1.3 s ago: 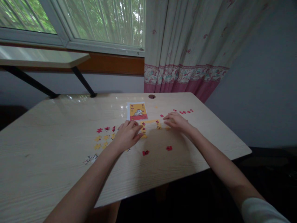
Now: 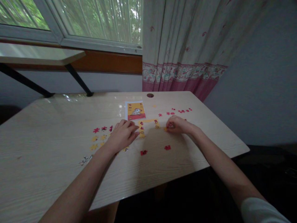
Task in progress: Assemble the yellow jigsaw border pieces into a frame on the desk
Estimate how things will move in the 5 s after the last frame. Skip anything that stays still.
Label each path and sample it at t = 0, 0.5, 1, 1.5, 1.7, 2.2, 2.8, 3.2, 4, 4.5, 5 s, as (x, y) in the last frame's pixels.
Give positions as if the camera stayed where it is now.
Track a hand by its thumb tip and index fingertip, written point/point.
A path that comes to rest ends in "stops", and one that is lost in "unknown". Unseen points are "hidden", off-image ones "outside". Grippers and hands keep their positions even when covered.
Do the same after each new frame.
yellow jigsaw edge piece: (166, 129) (159, 132) stops
right hand: (168, 130)/(168, 129) (162, 133)/(161, 131) (161, 131)/(161, 130) (160, 130)/(159, 129) (160, 130)/(159, 129) (161, 129)/(160, 130) (161, 129)/(158, 125) (160, 130)/(157, 125) (178, 116)/(175, 117) (169, 125)/(166, 125) (186, 119)/(185, 117)

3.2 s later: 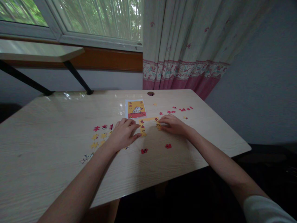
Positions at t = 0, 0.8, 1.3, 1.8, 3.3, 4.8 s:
yellow jigsaw piece with a red spot: (186, 118) hidden hidden (187, 118) (168, 131) (163, 131)
right hand: (161, 129)/(157, 123) (179, 115)/(176, 116) (170, 124)/(167, 123) (187, 118)/(186, 116) (168, 126)/(166, 126) (164, 131)/(162, 127)

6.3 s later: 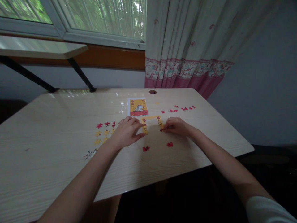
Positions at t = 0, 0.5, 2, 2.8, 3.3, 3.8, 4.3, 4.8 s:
left hand: (144, 135)/(144, 126) (144, 135)/(144, 126) (143, 131)/(143, 125) (140, 128)/(140, 123) (137, 126)/(137, 121) stops
right hand: (164, 131)/(164, 131) (165, 131)/(164, 133) (172, 124)/(170, 121) (173, 124)/(170, 123) (173, 126)/(169, 125) (174, 127)/(171, 125) (174, 126)/(171, 124) (173, 128)/(173, 126)

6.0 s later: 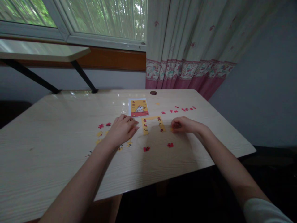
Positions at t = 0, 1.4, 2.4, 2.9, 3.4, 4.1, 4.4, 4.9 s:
yellow jigsaw edge piece: (172, 129) (154, 127) (164, 134) stops
plain yellow jigsaw piece: (157, 103) (157, 103) (157, 103) (157, 103) (157, 103) (157, 103) (158, 103) (159, 114)
left hand: (137, 127)/(138, 124) (151, 128)/(151, 126) (139, 128)/(140, 126) (140, 128)/(141, 126) (140, 129)/(141, 127) (138, 127)/(138, 126) (138, 126)/(138, 126) (144, 127)/(146, 129)
right hand: (173, 132)/(173, 130) (155, 129)/(156, 126) (166, 137)/(165, 133) (166, 136)/(165, 132) (166, 135)/(164, 134) (163, 106)/(162, 108) (158, 105)/(158, 104) (159, 114)/(158, 114)

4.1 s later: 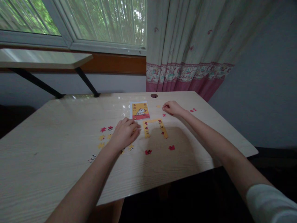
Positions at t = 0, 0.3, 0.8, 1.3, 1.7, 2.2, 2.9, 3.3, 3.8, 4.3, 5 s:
plain yellow jigsaw piece: (158, 107) (158, 106) (160, 117) (152, 128) (152, 127) (152, 129) (149, 139) (147, 139) (148, 140) (147, 137) (147, 137)
left hand: (139, 130)/(140, 129) (139, 129)/(140, 128) (146, 130)/(147, 132) (152, 132)/(152, 134) (149, 128)/(149, 130) (149, 130)/(150, 132) (143, 132)/(144, 129) (144, 133)/(145, 130) (145, 134)/(145, 130) (146, 135)/(145, 128) (145, 136)/(145, 126)
right hand: (164, 109)/(163, 110) (159, 107)/(159, 106) (160, 117)/(159, 117) (153, 131)/(151, 126) (154, 129)/(154, 125) (153, 131)/(152, 128) (150, 141)/(151, 139) (151, 142)/(149, 139) (149, 141)/(150, 139) (166, 128)/(162, 120) (164, 133)/(158, 121)

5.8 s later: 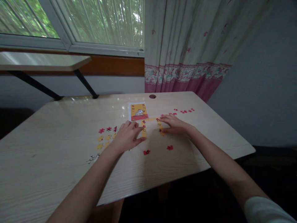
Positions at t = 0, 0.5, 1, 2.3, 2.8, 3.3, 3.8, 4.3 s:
left hand: (145, 138)/(144, 128) (143, 133)/(141, 124) (139, 122)/(136, 120) (145, 141)/(146, 140) (144, 140)/(147, 137) (146, 155)/(150, 155) (145, 152)/(148, 153) (146, 154)/(147, 154)
right hand: (162, 132)/(158, 121) (162, 130)/(158, 120) (164, 128)/(159, 119) (163, 134)/(160, 134) (163, 132)/(161, 132) (170, 150)/(168, 152) (168, 147)/(166, 145) (168, 150)/(167, 148)

